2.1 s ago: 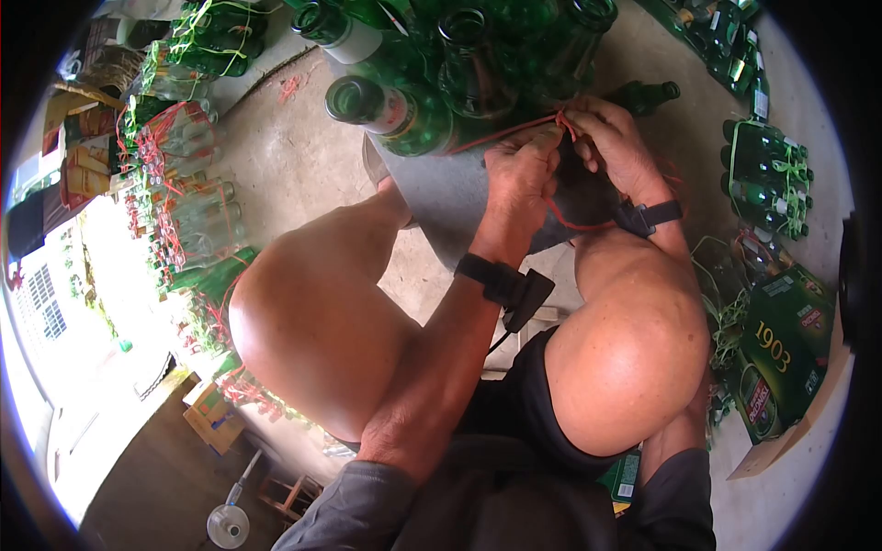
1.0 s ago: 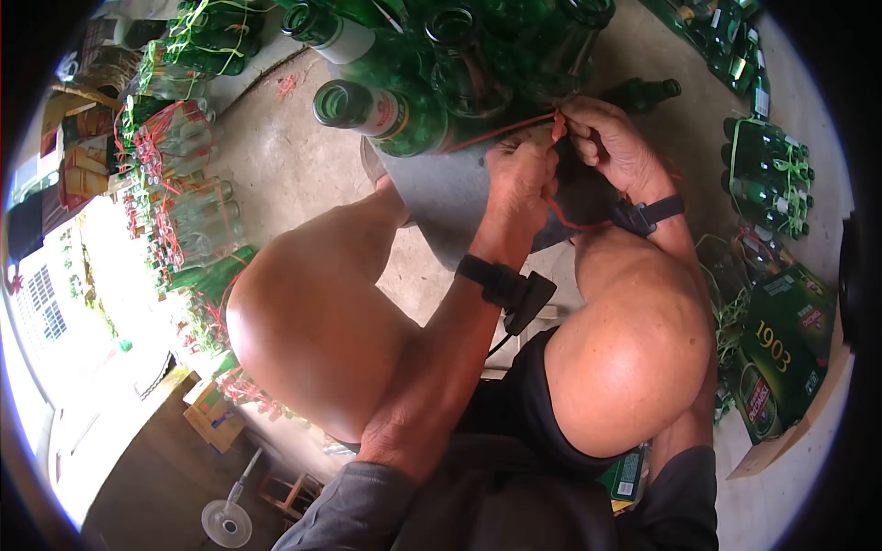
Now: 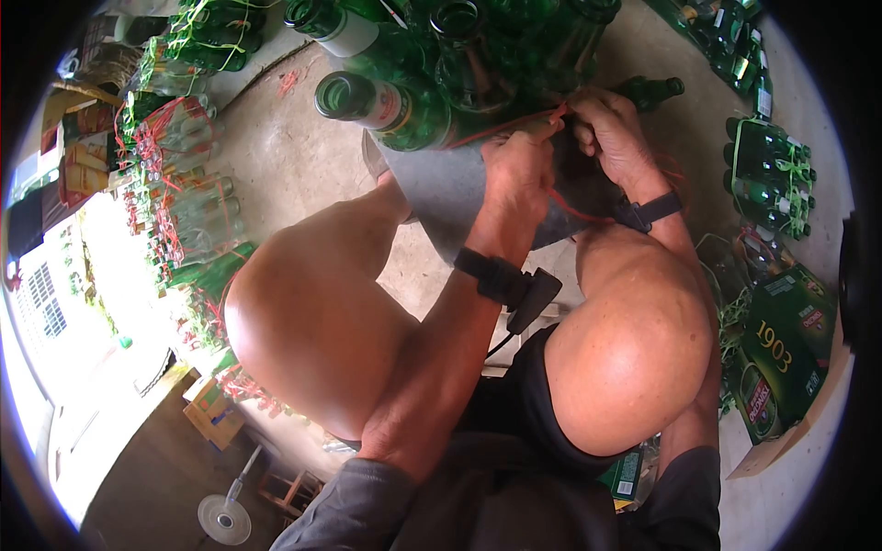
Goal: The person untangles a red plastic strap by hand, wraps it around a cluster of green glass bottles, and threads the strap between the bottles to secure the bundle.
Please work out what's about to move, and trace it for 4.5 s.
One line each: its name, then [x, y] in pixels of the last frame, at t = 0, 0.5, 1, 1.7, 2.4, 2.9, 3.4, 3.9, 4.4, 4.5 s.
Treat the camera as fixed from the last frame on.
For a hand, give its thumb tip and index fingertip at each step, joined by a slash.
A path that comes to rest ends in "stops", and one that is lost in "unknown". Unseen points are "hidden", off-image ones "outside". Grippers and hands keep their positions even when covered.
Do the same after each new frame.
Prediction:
left hand: [552, 121]/[551, 123] [548, 125]/[553, 133] [557, 135]/[560, 141] [571, 144]/[580, 152] [612, 238]/[598, 190] [174, 381]/[201, 313] [202, 323]/[212, 280] [188, 329]/[195, 283] [194, 326]/[198, 281] [195, 326]/[200, 282]
right hand: [574, 96]/[572, 108] [578, 93]/[572, 104] [567, 117]/[561, 125] [575, 120]/[580, 138] [745, 312]/[728, 287] [706, 410]/[763, 358] [700, 401]/[762, 356] [698, 393]/[759, 346] [697, 397]/[760, 353] [698, 398]/[761, 354]

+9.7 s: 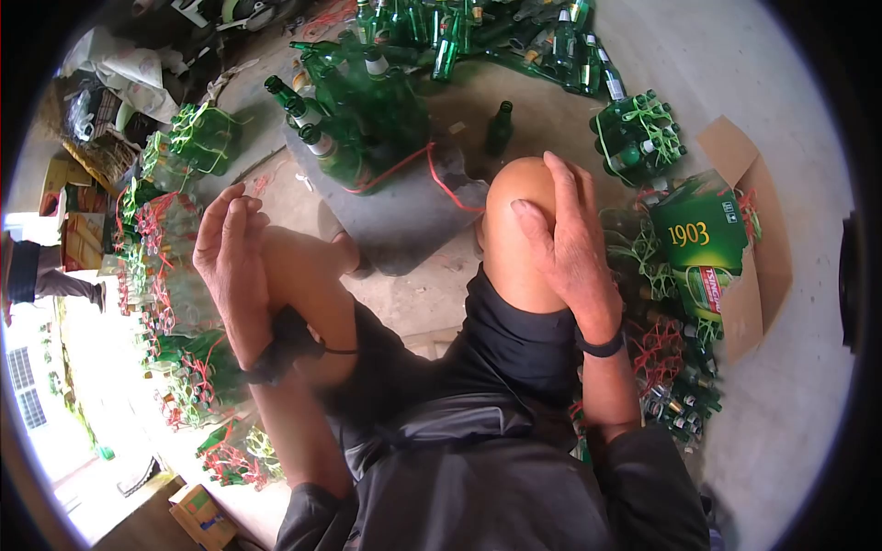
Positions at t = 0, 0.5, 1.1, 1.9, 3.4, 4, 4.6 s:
left hand: [237, 205]/[238, 187] [234, 203]/[239, 185] [236, 200]/[237, 184] [350, 144]/[357, 134] [365, 124]/[333, 94] [369, 121]/[340, 94] [367, 111]/[348, 99]
right hand: [522, 206]/[552, 156] [521, 207]/[554, 156] [535, 232]/[548, 180] [500, 145]/[488, 146] [553, 118]/[546, 112] outside [309, 53]/[298, 36]

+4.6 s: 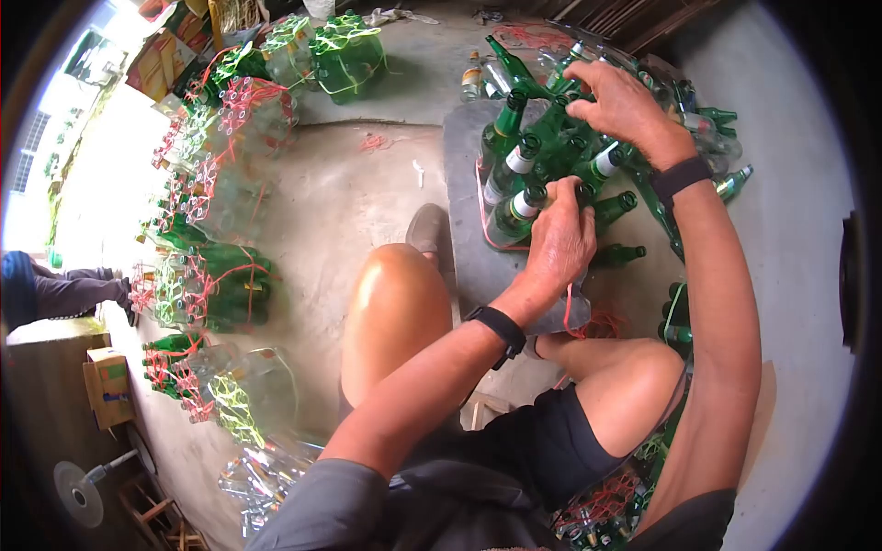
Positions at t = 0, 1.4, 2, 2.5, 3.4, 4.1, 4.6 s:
left hand: [587, 210]/[575, 180] [592, 229]/[573, 212] [590, 249]/[578, 224] [586, 252]/[574, 216] [592, 255]/[581, 195] stops
right hand: [575, 106]/[573, 77] [556, 117]/[560, 106] [546, 121]/[560, 104] [548, 124]/[557, 105] [552, 125]/[559, 108] [554, 119]/[549, 101] [542, 111]/[546, 94]

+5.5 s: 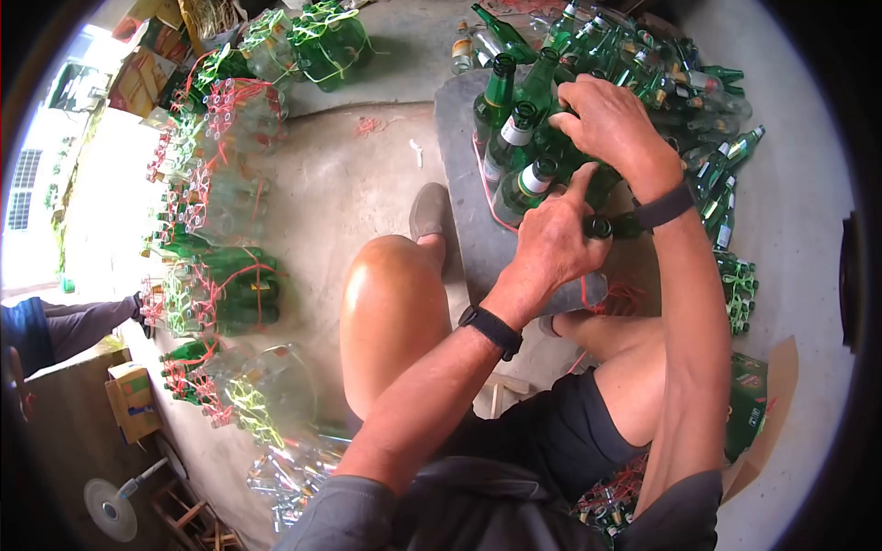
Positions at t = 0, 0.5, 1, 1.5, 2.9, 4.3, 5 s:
green glass bottle: [624, 226] [624, 226] [624, 226] [624, 226] hidden [626, 227] [700, 197]
left hand: [602, 237]/[588, 167] [594, 235]/[581, 174] [598, 236]/[588, 187] [602, 230]/[587, 191] [589, 218]/[575, 172] [584, 230]/[580, 182] [582, 239]/[572, 184]
right hand: [560, 115]/[575, 105] [569, 134]/[581, 126] [576, 144]/[586, 134] [553, 147]/[578, 129] [563, 147]/[577, 131] [643, 225]/[652, 212] [764, 196]/[761, 196]

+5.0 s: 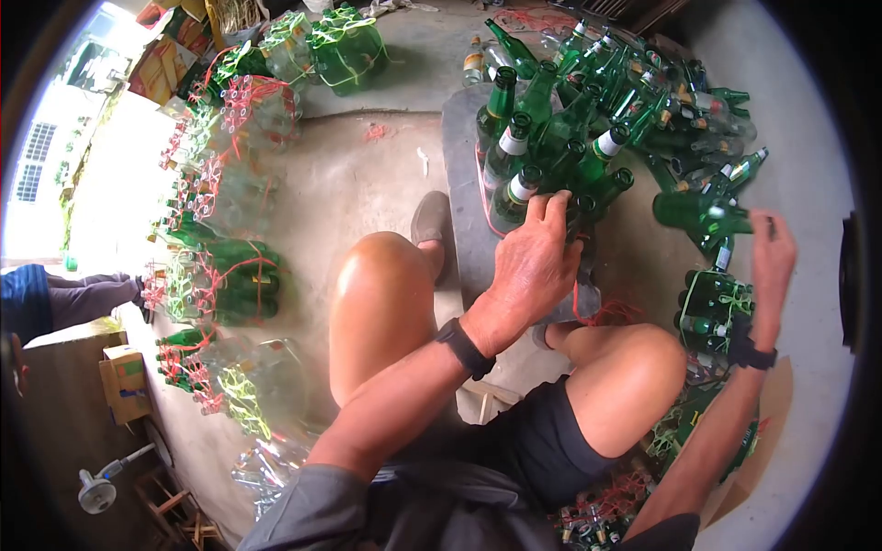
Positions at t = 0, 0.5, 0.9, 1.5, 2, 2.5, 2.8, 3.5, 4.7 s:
green glass bottle: [696, 214] [670, 81] [605, 87] [574, 104] [554, 114] [545, 132] [542, 137] [545, 132] [577, 141]
right hand: [759, 210]/[757, 211] [784, 96]/[777, 87] [684, 46]/[683, 56] [604, 55]/[615, 58] [567, 68]/[590, 71] [547, 104]/[562, 89] [545, 108]/[559, 99] [539, 102]/[561, 105] [635, 225]/[636, 222]

